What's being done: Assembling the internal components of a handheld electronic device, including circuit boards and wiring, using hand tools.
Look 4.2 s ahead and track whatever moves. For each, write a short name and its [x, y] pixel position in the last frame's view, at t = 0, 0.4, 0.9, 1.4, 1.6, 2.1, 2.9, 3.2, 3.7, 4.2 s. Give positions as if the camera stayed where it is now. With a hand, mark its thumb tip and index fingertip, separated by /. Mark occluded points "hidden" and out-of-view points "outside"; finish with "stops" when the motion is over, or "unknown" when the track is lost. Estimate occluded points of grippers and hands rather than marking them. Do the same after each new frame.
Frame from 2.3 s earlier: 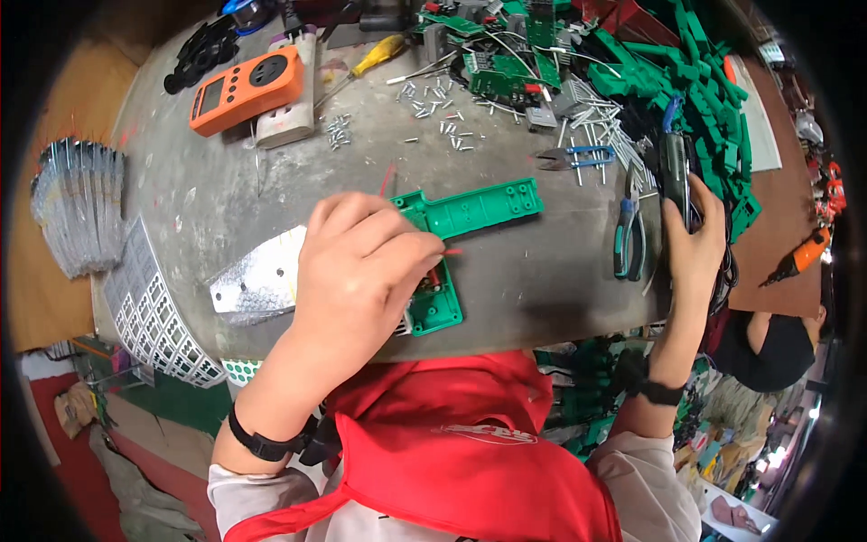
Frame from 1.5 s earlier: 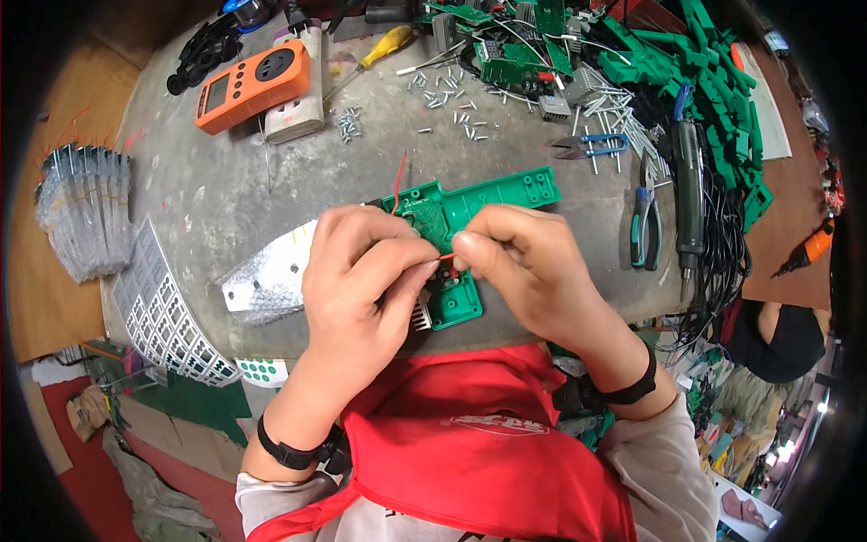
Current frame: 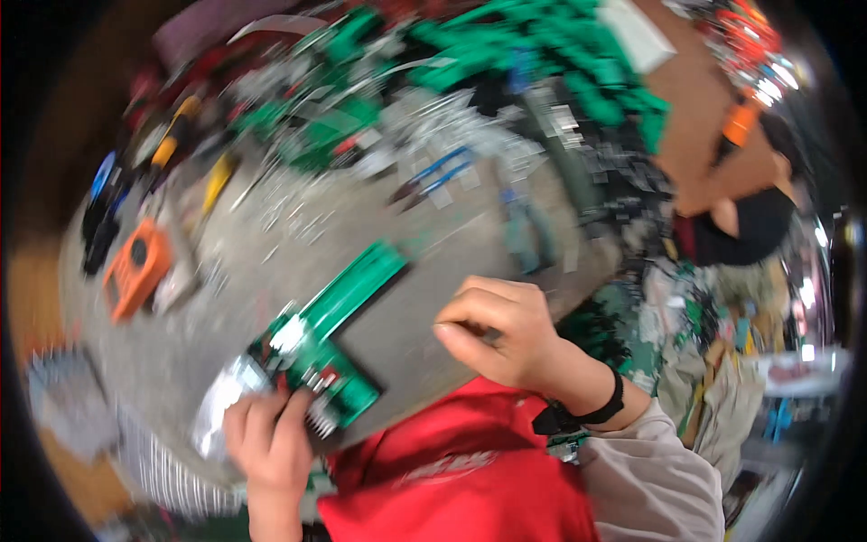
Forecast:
bundled black power cord: hidden hidden [607, 155] [673, 180] [663, 222] [476, 243] [465, 239] [465, 229] [463, 255] [484, 232]
blue thread snips: [433, 176] [433, 176] [433, 176] [433, 176] [433, 176] [433, 176] [433, 176] [433, 176] [433, 178] [516, 332]
left hand: [300, 416]/[300, 392] [281, 428]/[286, 417] [336, 455]/[357, 446] [489, 460]/[476, 391] [546, 445]/[540, 357] [409, 434]/[406, 428] [388, 425]/[376, 420] [377, 418]/[367, 410] [411, 390]/[422, 387] [438, 370]/[451, 367]
right hand: [450, 326]/[456, 322] [612, 178]/[623, 174] [596, 163]/[608, 150] [690, 97]/[659, 100] [682, 66]/[617, 63] [454, 413]/[445, 403] [405, 413]/[407, 400] [392, 404]/[391, 396] [449, 176]/[426, 150] [520, 351]/[508, 354]

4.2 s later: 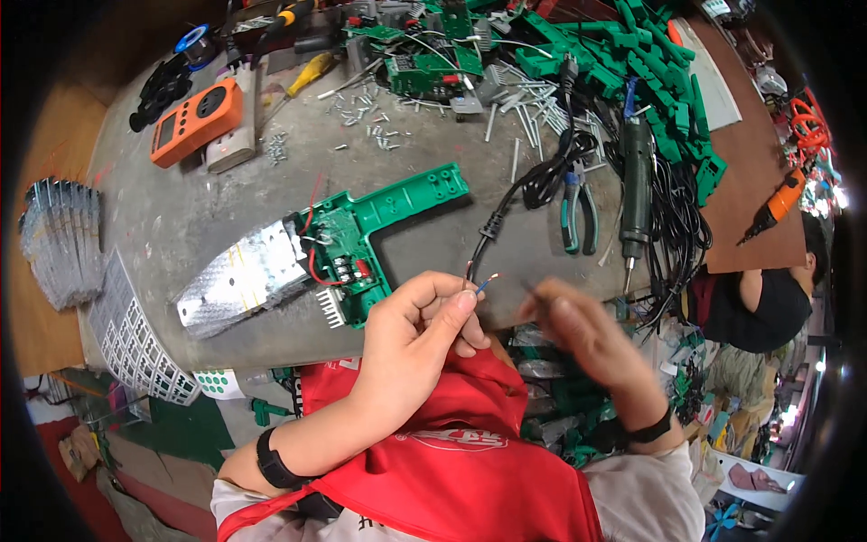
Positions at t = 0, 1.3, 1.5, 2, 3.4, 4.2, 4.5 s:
green device body with silver heating plate: [318, 244] [318, 244] [318, 244] [318, 244] [341, 269] [345, 263] [355, 266]
dark green electric screwdriver: [635, 184] [635, 184] [635, 184] [635, 184] [635, 184] [639, 151] [720, 154]
bundled black power cord: [549, 176] [546, 179] [492, 219] [525, 165] [528, 156] [510, 165] [521, 172]
blue thread snips: [539, 298] [536, 147] [535, 136] stops
left hand: [467, 293]/[478, 299] [480, 308]/[492, 307] [447, 286]/[456, 272] [250, 259]/[245, 254] [358, 251]/[360, 237] [368, 240]/[367, 232] [379, 242]/[378, 234]
right hand: [549, 300]/[531, 309] [570, 183]/[565, 170] [522, 231]/[506, 189] [391, 247]/[397, 238] [398, 222]/[402, 196] [634, 181]/[661, 142] [716, 148]/[714, 131]

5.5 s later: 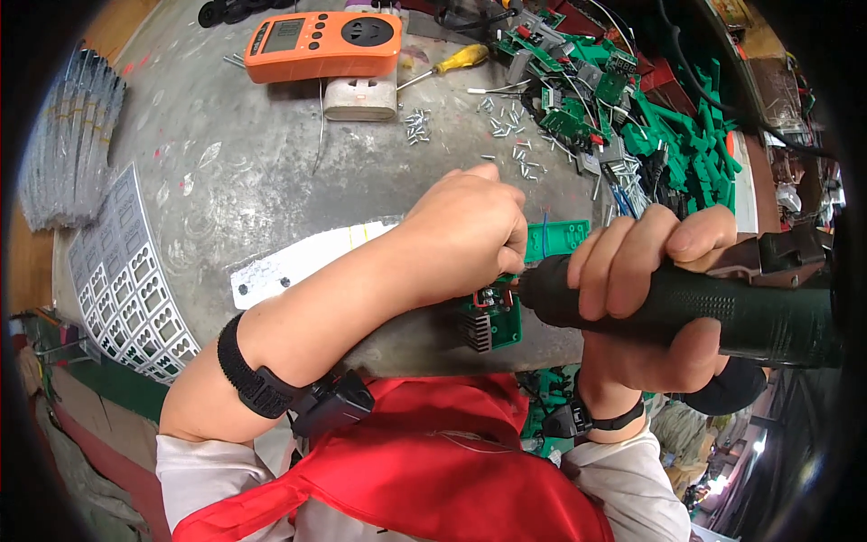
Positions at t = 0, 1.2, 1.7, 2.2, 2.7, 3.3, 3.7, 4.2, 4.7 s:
green device body with silver heating plate: [488, 295] [492, 293] [492, 287] [486, 238] stops
dark green electric screwdriver: [691, 309] [697, 340] [698, 327] [702, 255] [678, 231] stops
bundled black power cord: hidden [666, 227] [669, 221] [655, 245] stops
left hand: [500, 259]/[506, 253] [505, 264]/[500, 255] [498, 264]/[496, 255] [558, 349]/[573, 336] [539, 308]/[547, 297] [500, 235]/[511, 225] [523, 244]/[524, 239] [510, 258]/[518, 243] [507, 260]/[508, 251]
right hand: [724, 370]/[688, 228] [698, 441]/[682, 279] [700, 368]/[668, 233] [696, 269]/[709, 259] [497, 200]/[488, 190] [546, 254]/[546, 236] [548, 245]/[554, 236] [543, 251]/[534, 258] [543, 257]/[547, 272]

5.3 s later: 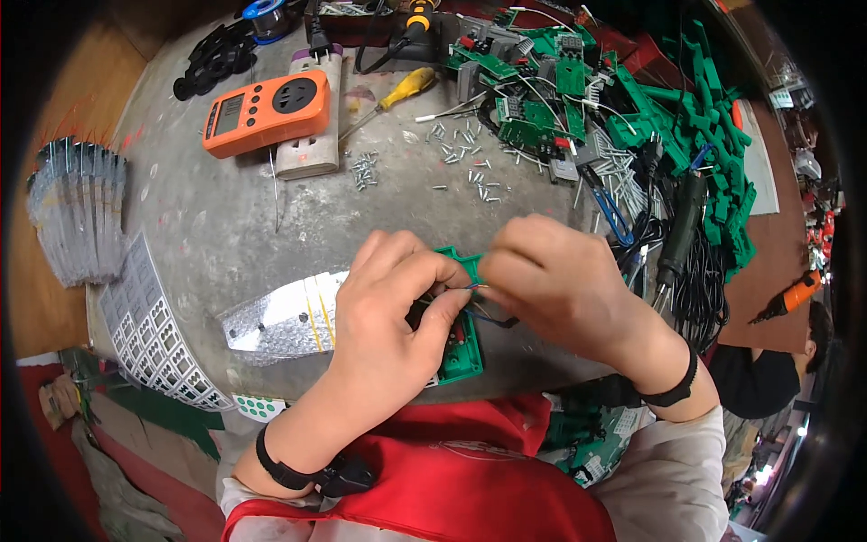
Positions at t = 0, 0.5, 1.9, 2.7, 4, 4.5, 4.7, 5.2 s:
green device body with silver heating plate: [454, 271] [454, 271] [403, 295] [449, 277] [354, 288] [398, 297] [386, 317] [387, 322]
dark green electric screwdriver: [683, 225] [683, 225] [683, 225] [691, 212] [520, 412] [734, 260] [703, 259] [680, 245]
bundled black power cord: [637, 251] [625, 259] [618, 258] [625, 261] [631, 217] [623, 257] stops
left hand: [451, 295]/[448, 285] [432, 304]/[431, 296] [374, 340]/[349, 259] [454, 329]/[461, 307] [461, 305]/[456, 301] [358, 348]/[362, 269] [340, 355]/[357, 281] [396, 394]/[402, 364]
right hand: [492, 283]/[504, 279] [469, 311]/[476, 354] [456, 321]/[470, 323] [673, 233]/[709, 213] outside/[576, 338] [751, 237]/[743, 216] [701, 272]/[721, 254] [421, 321]/[425, 312]

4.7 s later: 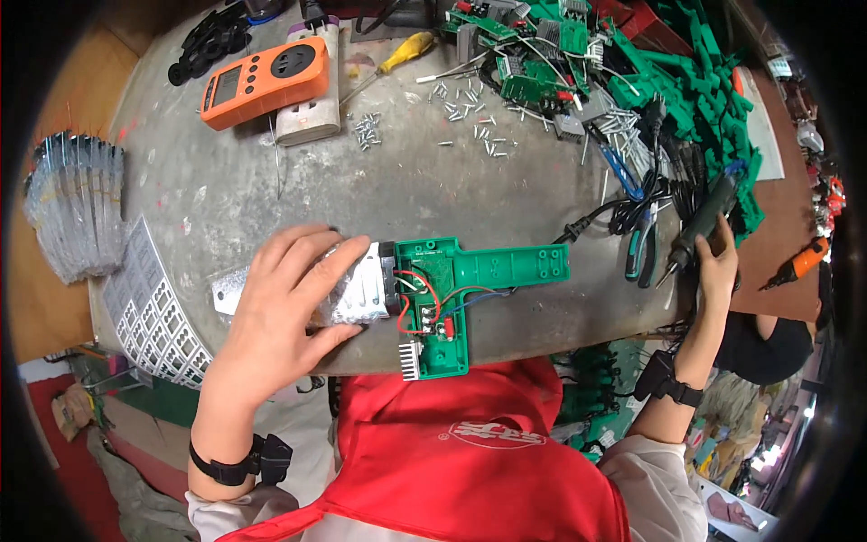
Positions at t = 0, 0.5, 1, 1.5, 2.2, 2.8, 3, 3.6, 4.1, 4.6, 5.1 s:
dark green electric screwdriver: [707, 217] [686, 203] stops
green plastic housing cover: hidden hidden hidden hidden hidden hidden hidden hidden hidden [611, 45] [633, 106]
left hand: [348, 324]/[360, 243] [408, 361]/[412, 327] [411, 361]/[422, 317] [416, 353]/[421, 312] [430, 356]/[422, 318] [419, 337]/[420, 322] [414, 333]/[426, 314] [467, 338]/[512, 265] [467, 339]/[503, 282] [473, 329]/[502, 275] [473, 331]/[499, 279]
right hand: [707, 230]/[725, 212] [429, 281]/[432, 272] [413, 256]/[429, 235] [431, 284]/[424, 279] [437, 294]/[431, 276] [556, 250]/[531, 218] [587, 283]/[579, 257] [566, 281]/[577, 260] [559, 285]/[559, 272] [616, 55]/[625, 30] [655, 148]/[667, 125]

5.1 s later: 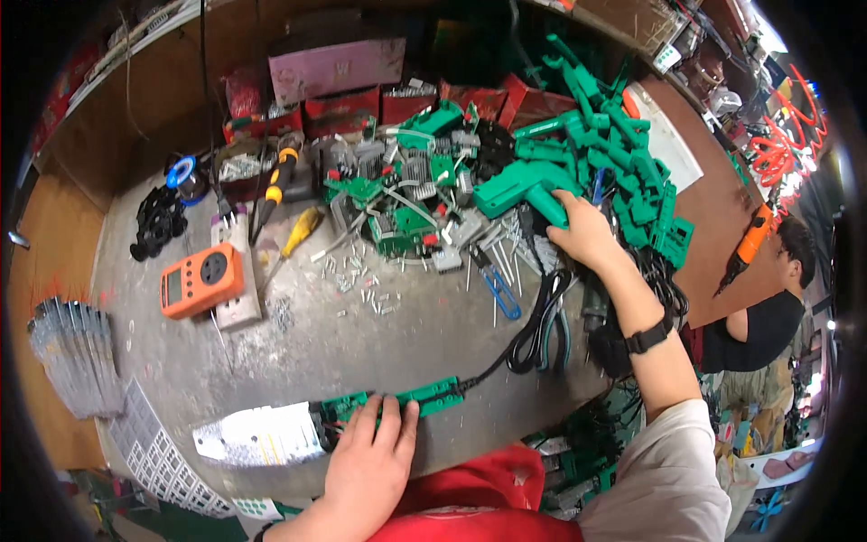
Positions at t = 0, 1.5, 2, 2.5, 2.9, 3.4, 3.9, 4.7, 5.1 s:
green device body with silver heating plate: [332, 423] [326, 416] [321, 417] [310, 426] [305, 433] [321, 438] [307, 435] stops
green plastic housing cover: [526, 187] [371, 428] [356, 418] [340, 451] [355, 433] [368, 433] [359, 431] stops
left hand: [401, 450]/[411, 407] [360, 490]/[341, 455] [358, 489]/[340, 460] [290, 460]/[255, 408] [295, 446]/[274, 396] [337, 399]/[324, 390] [331, 317]/[337, 300] [332, 383]/[336, 373] [362, 323]/[361, 314]
right hand: [556, 221]/[564, 191] [409, 415]/[380, 391] [366, 491]/[372, 486] [367, 451]/[368, 363] [375, 363]/[378, 351] [404, 312]/[382, 287] [378, 305]/[374, 291] [439, 394]/[450, 376] [443, 422]/[460, 405]

